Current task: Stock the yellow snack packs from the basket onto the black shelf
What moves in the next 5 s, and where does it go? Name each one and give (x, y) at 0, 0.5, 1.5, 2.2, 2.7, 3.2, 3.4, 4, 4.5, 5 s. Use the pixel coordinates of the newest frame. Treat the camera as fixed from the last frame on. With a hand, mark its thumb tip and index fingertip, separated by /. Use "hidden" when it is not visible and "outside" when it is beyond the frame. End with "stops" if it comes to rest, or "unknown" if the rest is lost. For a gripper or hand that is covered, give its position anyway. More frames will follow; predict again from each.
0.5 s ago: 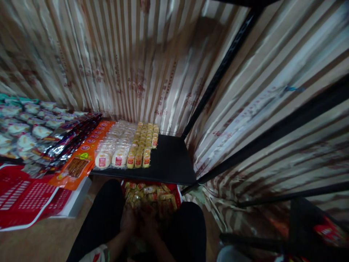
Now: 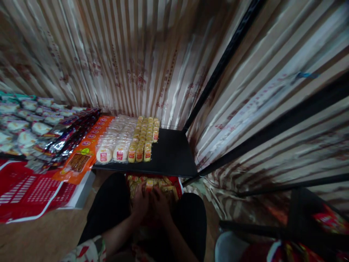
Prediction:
yellow snack pack: (149, 185) (161, 165) (157, 140) stops
yellow snack pack: hidden hidden hidden hidden hidden hidden hidden (157, 189) (165, 160) (159, 146)
left hand: (145, 189)/(146, 184) (156, 173)/(158, 165) (161, 151)/(157, 145) (160, 151)/(157, 146) (161, 165)/(160, 158) (150, 199)/(151, 191) unknown
right hand: (152, 192)/(150, 188) (162, 169)/(162, 166) (158, 145)/(159, 141) (158, 145)/(158, 143) (160, 158)/(159, 152) (156, 193)/(152, 188) (156, 201)/(153, 194) (157, 192)/(156, 187) (165, 164)/(166, 158) (160, 149)/(160, 144)

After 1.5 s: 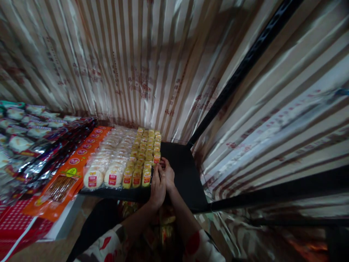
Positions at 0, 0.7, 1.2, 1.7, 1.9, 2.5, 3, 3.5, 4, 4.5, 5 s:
yellow snack pack: hidden hidden hidden hidden hidden (155, 223) (166, 188) (159, 166) (156, 164) stops
left hand: (162, 174)/(158, 165) (161, 173)/(158, 164) (162, 194)/(161, 182) (147, 239)/(148, 225) unknown
right hand: (159, 164)/(160, 159) (158, 165)/(158, 161) (161, 183)/(159, 174) (154, 228)/(150, 219) (154, 238)/(151, 226) (155, 230)/(155, 221) (167, 194)/(168, 185) (160, 170)/(161, 163) (158, 168)/(159, 160) (158, 169)/(159, 161) (164, 176)/(165, 168)

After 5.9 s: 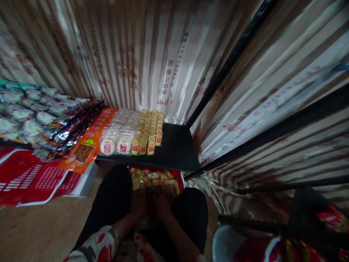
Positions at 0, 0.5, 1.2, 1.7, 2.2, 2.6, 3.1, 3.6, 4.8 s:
yellow snack pack: hidden hidden (157, 169) (160, 163) (165, 147) (159, 145) stops
left hand: (145, 201)/(147, 191) (150, 197)/(150, 185) (155, 167)/(152, 165) (155, 163)/(151, 164) (161, 160)/(161, 159) (164, 153)/(163, 150) (161, 151)/(160, 148) (155, 174)/(160, 173) (158, 189)/(160, 188)
right hand: (156, 202)/(151, 195) (154, 188)/(153, 185) (163, 170)/(164, 166) (167, 165)/(169, 161) (167, 146)/(170, 141) (161, 144)/(164, 140) (160, 145)/(161, 144) (167, 165)/(165, 163) (167, 176)/(167, 172)

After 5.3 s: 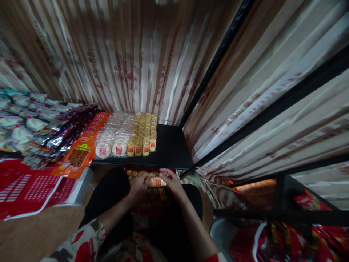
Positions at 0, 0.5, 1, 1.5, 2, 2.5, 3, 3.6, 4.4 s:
yellow snack pack: (157, 182) (156, 173) (156, 150) (153, 148) stops
yellow snack pack: hidden hidden hidden hidden hidden hidden hidden (149, 180) (154, 172)
left hand: (148, 177)/(151, 179) (147, 167)/(152, 161) (151, 166)/(156, 159) (149, 163)/(154, 156) (149, 164)/(153, 154) (146, 183)/(150, 181) (143, 204)/(142, 202) (145, 182)/(149, 178) (151, 172)/(157, 161)
right hand: (160, 175)/(160, 171) (157, 174)/(156, 169) (157, 151)/(159, 148) (155, 149)/(156, 147) (154, 150)/(155, 149) (160, 164)/(158, 164) (145, 205)/(142, 202) (156, 182)/(155, 179) (156, 176)/(157, 169)

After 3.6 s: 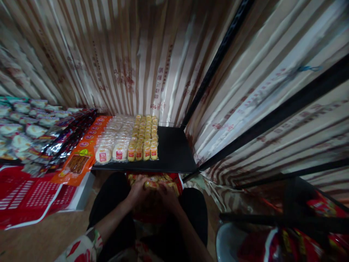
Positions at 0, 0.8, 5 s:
yellow snack pack: (151, 186) (155, 177) (160, 123)
left hand: (147, 188)/(151, 183) (152, 178)/(159, 166) (181, 165)/(178, 157)
right hand: (158, 188)/(157, 184) (158, 182)/(158, 174) unknown

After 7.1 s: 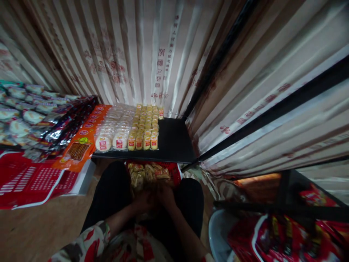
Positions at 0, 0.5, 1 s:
yellow snack pack: hidden (157, 178) (160, 167)
right hand: (160, 190)/(157, 182) (163, 181)/(162, 175) (167, 168)/(168, 164)

